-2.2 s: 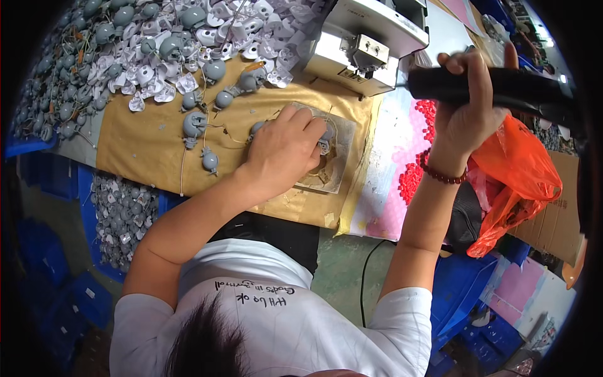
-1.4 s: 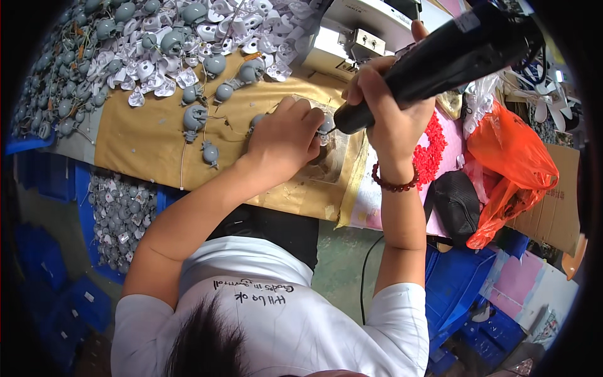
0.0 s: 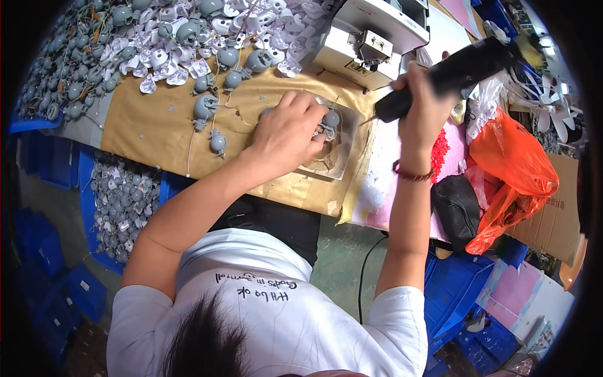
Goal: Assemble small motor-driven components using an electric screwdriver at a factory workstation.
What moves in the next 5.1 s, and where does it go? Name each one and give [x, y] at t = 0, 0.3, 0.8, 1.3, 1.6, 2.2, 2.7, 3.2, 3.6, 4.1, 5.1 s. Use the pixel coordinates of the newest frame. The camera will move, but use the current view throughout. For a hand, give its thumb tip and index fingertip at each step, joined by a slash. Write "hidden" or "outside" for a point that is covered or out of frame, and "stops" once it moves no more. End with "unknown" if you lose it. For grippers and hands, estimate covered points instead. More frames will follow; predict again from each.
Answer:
black electric screwdriver: [445, 77] [430, 66] hidden hidden hidden [410, 67] stops
gray pull-string toy assembly: [329, 122] [335, 129] [207, 132] hidden hidden hidden hidden hidden hidden hidden hidden
white plastic shell piece: hidden hidden hidden hidden [196, 72] [199, 75] [345, 142] [484, 135] hidden hidden hidden
white plastic shell piece: hidden hidden hidden hidden hidden hidden hidden [172, 82] [170, 84] [326, 136] [324, 129]
small red plastic piece: hidden hidden hidden hidden hidden hidden [362, 126] hidden hidden hidden [322, 130]
left hand: [319, 137]/[323, 114] [321, 142]/[330, 123] [205, 158]/[198, 122] [83, 160]/[78, 149] [187, 89]/[190, 73] [192, 88]/[198, 69] [306, 139]/[319, 104] [158, 93]/[165, 77] [161, 95]/[162, 85] [310, 145]/[319, 137] [226, 106]/[226, 99]
right hand: [408, 69]/[430, 57] [393, 96]/[407, 83] [373, 106]/[359, 84] [426, 133]/[429, 124] [422, 144]/[421, 137] [424, 151]/[421, 146] [373, 116]/[358, 129] [501, 136]/[494, 128] [516, 113]/[506, 108] [441, 130]/[433, 125] [324, 143]/[328, 126]

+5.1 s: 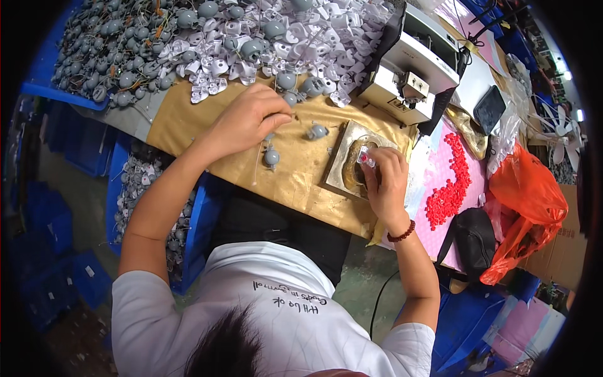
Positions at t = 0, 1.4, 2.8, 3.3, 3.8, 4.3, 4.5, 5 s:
gray pull-string toy assembly: hidden [343, 188] [339, 143] [404, 174] [388, 156] [374, 151] stops
left hand: [285, 125]/[284, 118] [346, 197]/[354, 178] [341, 150]/[354, 138] [347, 170]/[363, 158] [349, 170]/[355, 163] [348, 171]/[358, 163] [353, 169]/[359, 162] [361, 163]/[371, 147]
right hand: [363, 169]/[370, 154] [373, 177]/[366, 158] [374, 183]/[369, 168] [398, 184]/[400, 164] [389, 167]/[391, 147] [368, 162]/[379, 147] [367, 161]/[378, 147] [410, 130]/[422, 118]

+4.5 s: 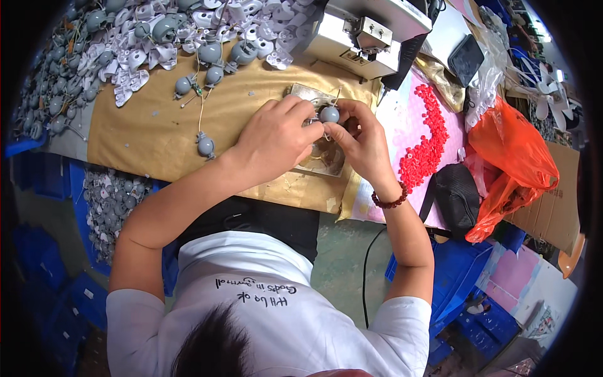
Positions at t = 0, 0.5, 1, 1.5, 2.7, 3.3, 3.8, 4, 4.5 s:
black electric screwdriver: [402, 64] [402, 64] [484, 61] [426, 4] [447, 143] [433, 58] [422, 58] [417, 58] [408, 59]
gray pull-string toy assembly: [329, 115] [328, 115] [326, 116] [327, 116] [328, 115] [329, 123] [251, 143] [78, 188] hidden
white plastic shell piece: [318, 126] [324, 129] [324, 129] [325, 128] [322, 127] [324, 133] [250, 162] [83, 194] hidden
left hand: [305, 141]/[311, 132] [314, 132]/[323, 112] [314, 131]/[322, 112] [315, 132]/[321, 112] [314, 131]/[319, 114] [315, 136]/[325, 117] [239, 165]/[233, 129] [86, 203]/[69, 183] [202, 113]/[203, 95]
right hand: [322, 128]/[334, 110] [372, 86]/[386, 70] [454, 45]/[476, 50] outside [339, 119]/[402, 73] [406, 76]/[424, 64] [365, 89]/[347, 68] [395, 95]/[385, 85] [426, 136]/[425, 126]

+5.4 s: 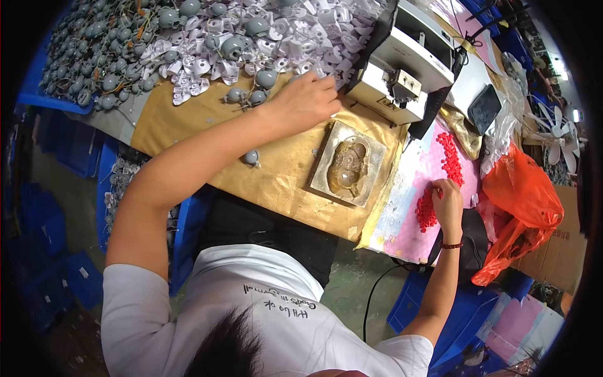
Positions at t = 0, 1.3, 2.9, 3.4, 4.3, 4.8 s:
gray pull-string toy assembly: hidden [301, 93] [380, 173] [389, 167] [360, 151] [362, 154]
small red plastic piece: [434, 189] [352, 160] hidden hidden hidden hidden
left hand: [322, 111]/[325, 108] [300, 98]/[314, 82] [330, 179]/[354, 162] [334, 175]/[352, 161] [339, 170]/[350, 157] [348, 163]/[356, 150]
right hand: [439, 190]/[438, 186] [364, 165]/[373, 152] [386, 178]/[384, 160] [388, 167]/[393, 157] [358, 163]/[367, 143] [431, 94]/[437, 88]

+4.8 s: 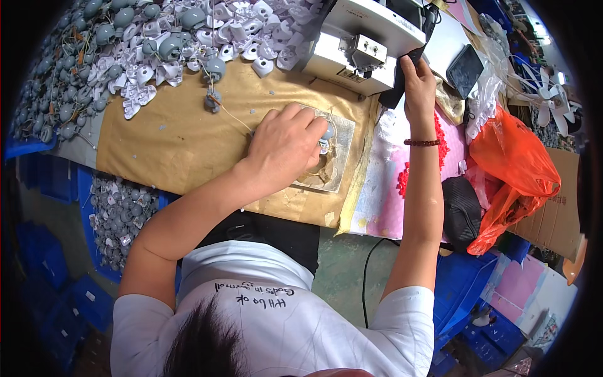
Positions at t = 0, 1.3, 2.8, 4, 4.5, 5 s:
black electric screwdriver: [405, 72] [434, 97] [402, 72] stops
gray pull-string toy assembly: [325, 134] [323, 136] [328, 140] [157, 172] [96, 217] hidden
white plastic shell piece: [323, 146] [320, 148] [322, 152] [165, 183] hidden hidden
left hand: [312, 147]/[318, 131] [314, 149]/[317, 127] [316, 154]/[326, 135] [159, 189]/[142, 166] [103, 220]/[92, 212] [250, 74]/[259, 52]
right hand: [399, 57]/[406, 50] [356, 98]/[404, 49] [353, 112]/[351, 104] [307, 98]/[282, 66] [433, 126]/[433, 114] [426, 146]/[428, 141]

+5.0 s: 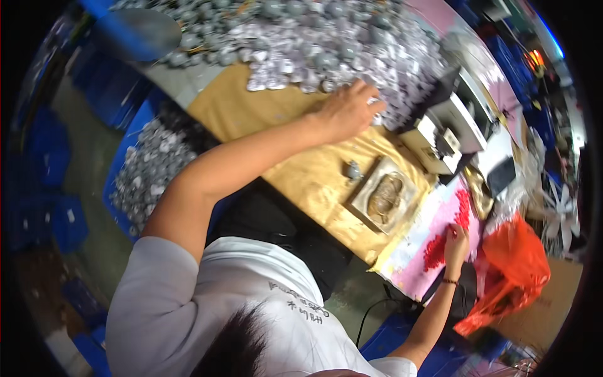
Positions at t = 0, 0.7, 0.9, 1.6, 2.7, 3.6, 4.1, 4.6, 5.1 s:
gray pull-string toy assembly: [343, 99] [343, 99] [343, 99] [343, 99] [346, 94] [351, 100] [366, 112] [372, 117] [352, 124]
white plastic shell piece: hidden hidden [359, 136] [397, 197] hidden hidden [393, 190] [393, 190] hidden
small red plastic piece: hidden [435, 216] [427, 217] [399, 200] hidden hidden [391, 190] [391, 190] hidden
left hand: [365, 120]/[379, 107] [359, 138]/[370, 127] [356, 145]/[361, 129] [386, 201]/[395, 194] [323, 79]/[322, 73] [376, 72]/[369, 76] [352, 96]/[348, 91] [341, 136]/[340, 127] [342, 137]/[360, 119]
right hand: [452, 231]/[454, 228] [432, 222]/[437, 218] [424, 221]/[428, 217] [399, 204]/[408, 203] [343, 108]/[339, 86] [363, 108]/[374, 88] [401, 115]/[392, 123] [393, 110]/[389, 119] [359, 160]/[365, 148]

